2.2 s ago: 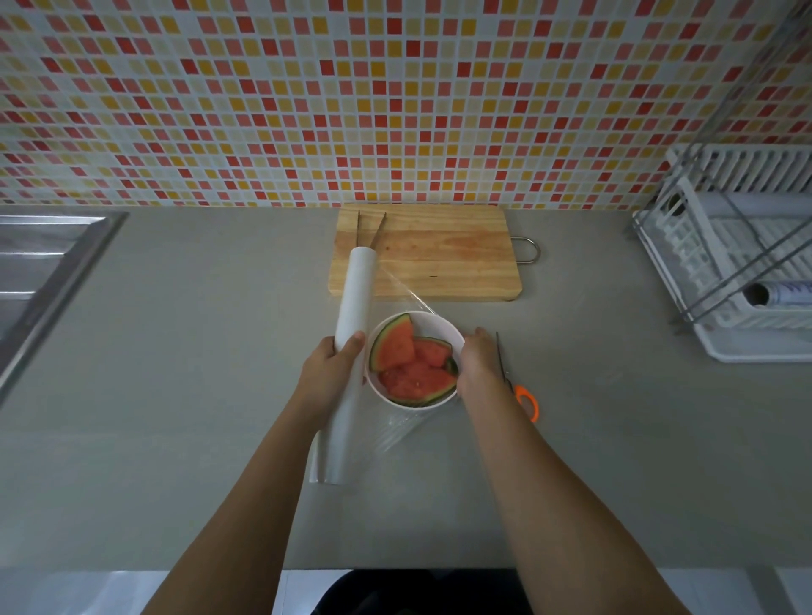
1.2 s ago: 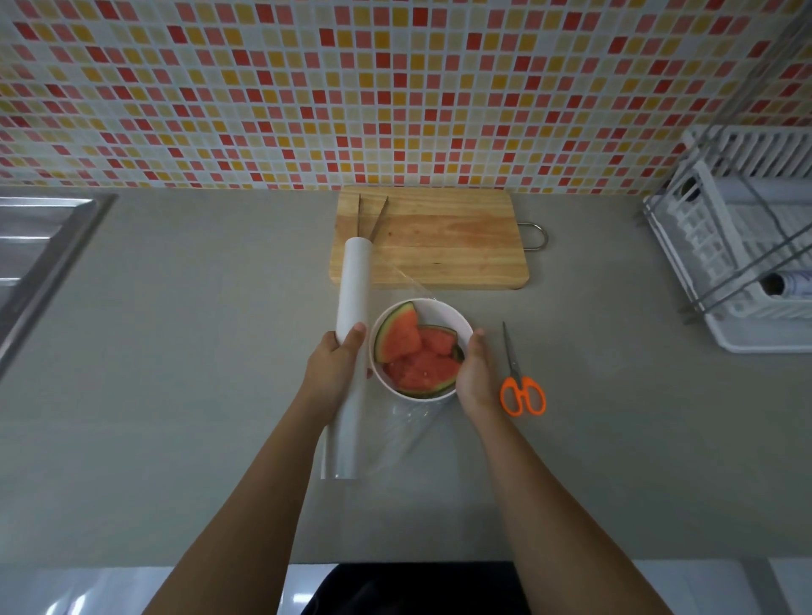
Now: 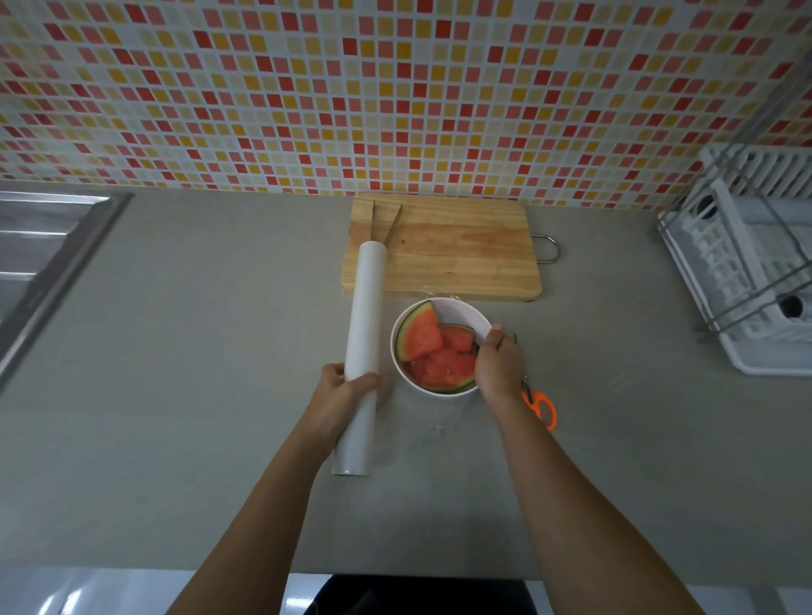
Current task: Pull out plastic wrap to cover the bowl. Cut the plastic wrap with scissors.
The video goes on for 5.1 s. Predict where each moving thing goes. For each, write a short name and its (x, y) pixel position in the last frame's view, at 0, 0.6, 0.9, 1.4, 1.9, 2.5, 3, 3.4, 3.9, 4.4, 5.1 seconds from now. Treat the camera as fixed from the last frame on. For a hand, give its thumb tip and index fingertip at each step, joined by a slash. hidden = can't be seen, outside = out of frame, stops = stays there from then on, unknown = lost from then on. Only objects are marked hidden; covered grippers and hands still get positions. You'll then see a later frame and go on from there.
roll of plastic wrap: (363, 355) (368, 344) (367, 341) (365, 334) (362, 337) (361, 340) (361, 340) (361, 342) (361, 340) (353, 355) (352, 347)
white bowl of watermelon slices: (440, 347) (445, 334) stops
orange-handled scissors: (532, 394) (532, 394) (532, 394) (532, 394) (532, 394) (532, 394) (534, 403) (491, 376) (424, 470) (356, 584) (329, 543)
left hand: (379, 376)/(358, 373) (377, 389)/(362, 392) (380, 391)/(355, 391) (366, 403)/(349, 413) (362, 401)/(345, 420) (360, 404)/(346, 427) (359, 404)/(345, 429) (360, 406)/(347, 421) (361, 402)/(353, 420) (345, 405)/(346, 436) (344, 402)/(343, 438)
right hand: (505, 325)/(487, 335) (505, 312)/(487, 325) (503, 310)/(483, 325) (503, 311)/(485, 323) (504, 310)/(487, 322) (533, 373)/(542, 357) (538, 393)/(548, 386) (468, 338)/(467, 330) (405, 418)/(411, 414) (353, 518)/(361, 548) (342, 490)/(350, 506)

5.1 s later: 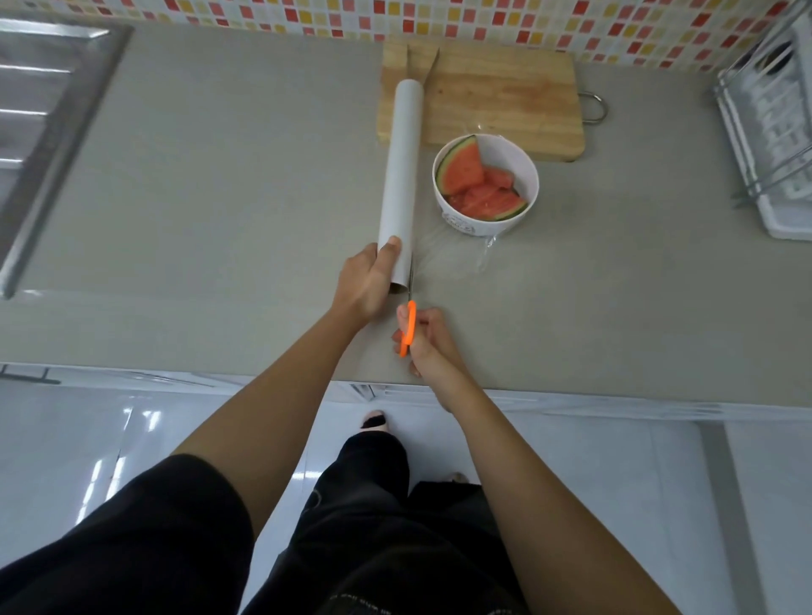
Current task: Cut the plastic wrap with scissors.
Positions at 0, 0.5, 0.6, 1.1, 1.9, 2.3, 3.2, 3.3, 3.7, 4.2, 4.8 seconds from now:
roll of plastic wrap: (400, 181) (400, 181) (401, 179) (400, 177) (406, 182) (407, 189) (392, 179) (393, 177) (386, 182) (365, 185) (343, 185)
orange-handled scissors: (411, 304) (414, 290) (416, 278) (421, 245) (424, 212) (425, 212) (405, 193) (404, 189) (401, 175) (392, 153) (389, 136)
left hand: (391, 238)/(389, 274) (395, 241)/(391, 276) (396, 242)/(391, 277) (394, 240)/(390, 273) (404, 248)/(387, 209) (383, 191)/(387, 215) (384, 181)/(394, 192) (383, 180)/(391, 191) (374, 183)/(383, 192) (357, 186)/(365, 193) (335, 184)/(343, 189)
right hand: (396, 307)/(402, 322) (399, 297)/(407, 306) (405, 287)/(411, 299) (411, 255)/(418, 268) (412, 227)/(420, 236) (414, 229)/(423, 232) (396, 206)/(403, 221) (394, 201)/(401, 216) (394, 189)/(399, 207) (388, 162)/(389, 183) (383, 141)/(384, 160)

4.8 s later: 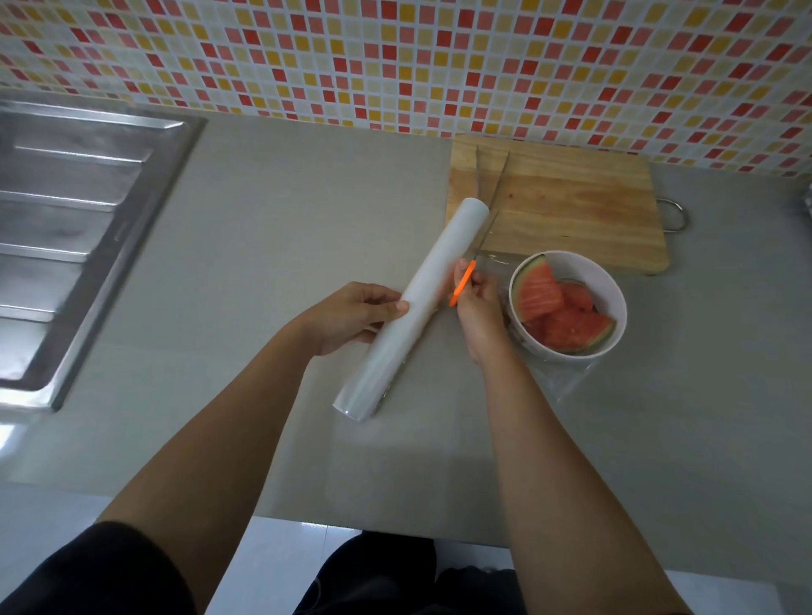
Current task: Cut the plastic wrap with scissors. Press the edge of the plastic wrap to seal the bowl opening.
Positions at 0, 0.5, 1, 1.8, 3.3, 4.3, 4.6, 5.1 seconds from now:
roll of plastic wrap: (415, 307) (391, 309) (360, 300) (334, 321) stops
white bowl of watermelon slices: (567, 306) (567, 306) (567, 306) (567, 306) (547, 327) stops
orange-handled scissors: (472, 264) (462, 255) (427, 283) (389, 346) stops
left hand: (407, 306)/(413, 306) (381, 309)/(390, 308) (348, 302)/(360, 305) (328, 319)/(324, 339) (490, 260)/(521, 300) (511, 261)/(492, 293) (505, 256)/(502, 283) (504, 275)/(500, 297)
right hand: (459, 259)/(457, 276) (448, 249)/(440, 278) (410, 283)/(421, 308) (383, 353)/(398, 357) (618, 255)/(572, 287) (592, 254)/(579, 276) (596, 255)/(582, 267) (593, 274)/(584, 269)

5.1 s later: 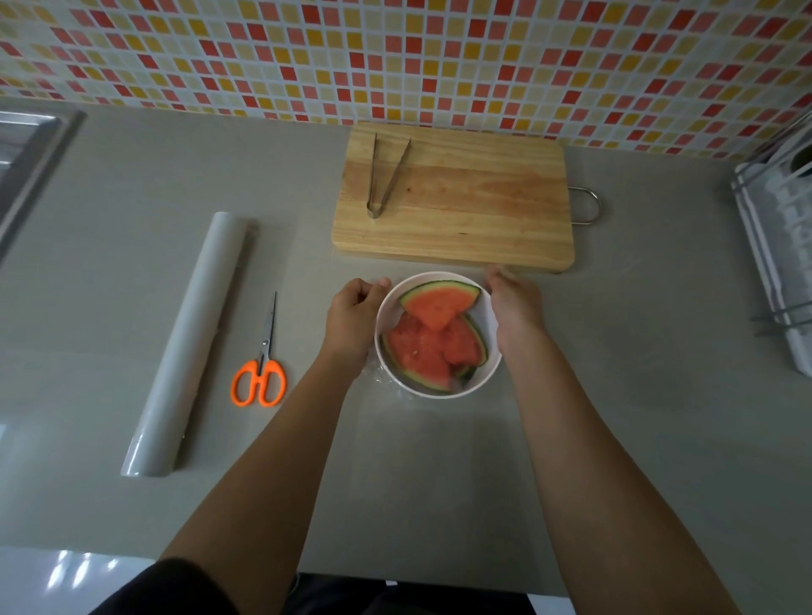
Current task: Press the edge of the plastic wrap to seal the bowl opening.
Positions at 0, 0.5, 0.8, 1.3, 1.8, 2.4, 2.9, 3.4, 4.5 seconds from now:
left hand: (386, 281)/(378, 306) (388, 294)/(381, 284) (388, 295)/(383, 285) (388, 304)/(392, 292) (385, 306)/(396, 293) (380, 299)/(389, 289) (377, 305)/(386, 293) (366, 295)/(376, 294) (406, 278)/(407, 309)
right hand: (489, 275)/(485, 269) (509, 294)/(503, 260) (569, 286)/(566, 264) (527, 277)/(466, 274) (522, 273)/(484, 295) (505, 260)/(454, 307) (488, 257)/(443, 293) (520, 265)/(503, 283) (464, 260)/(452, 291)

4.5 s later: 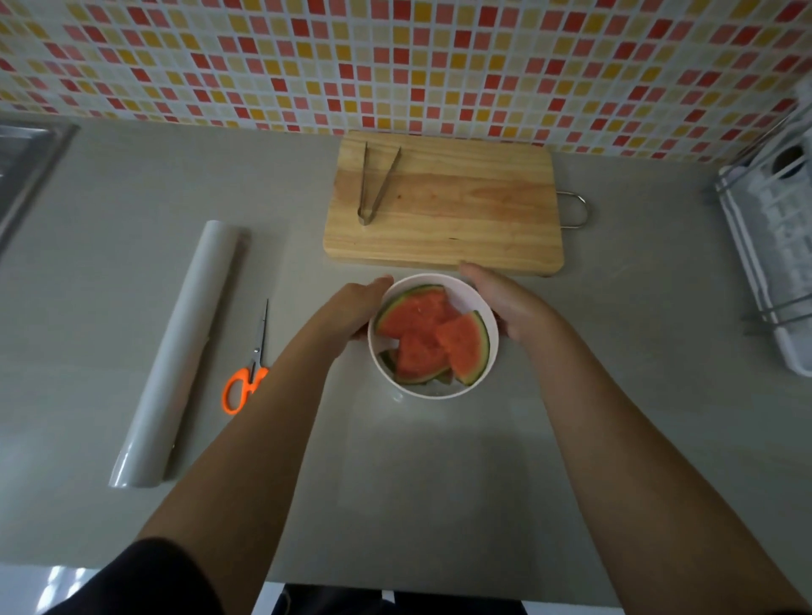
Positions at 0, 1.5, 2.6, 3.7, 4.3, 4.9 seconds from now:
left hand: (397, 283)/(398, 314) (367, 259)/(394, 303) (391, 249)/(414, 291) (387, 261)/(393, 325) (346, 291)/(397, 288) (328, 321)/(383, 330)
right hand: (454, 264)/(443, 295) (478, 233)/(446, 297) (453, 235)/(451, 269) (434, 247)/(451, 312) (516, 272)/(458, 271) (533, 287)/(460, 289)

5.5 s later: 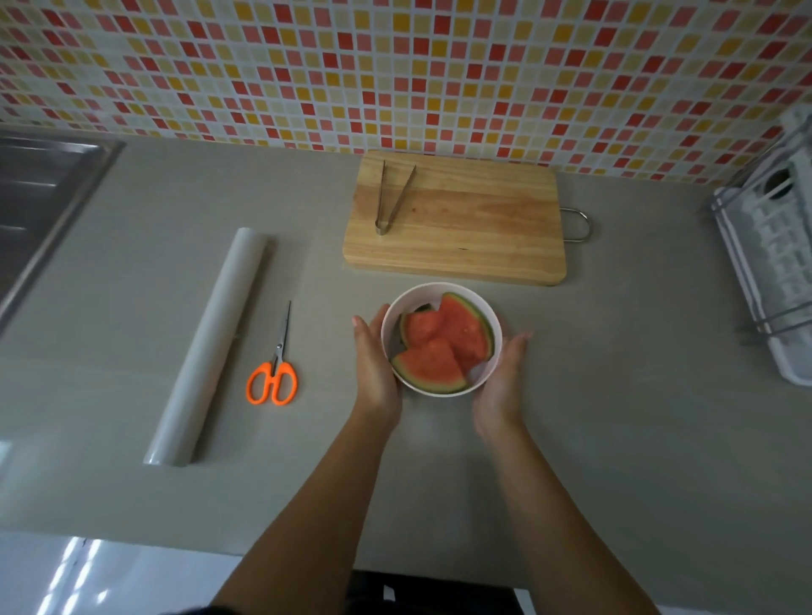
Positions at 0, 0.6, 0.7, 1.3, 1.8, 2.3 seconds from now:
white bowl of watermelon slices: (441, 340) (432, 333) (429, 332) (423, 325) (434, 333) (445, 320)
left hand: (357, 315)/(403, 303) (356, 315)/(375, 323) (353, 315)/(371, 324) (343, 309)/(365, 321) (355, 309)/(386, 315) (355, 284)/(398, 319)
right hand: (521, 328)/(470, 318) (514, 295)/(458, 311) (510, 287)/(456, 309) (500, 290)/(449, 316) (523, 305)/(480, 324) (536, 304)/(492, 316)

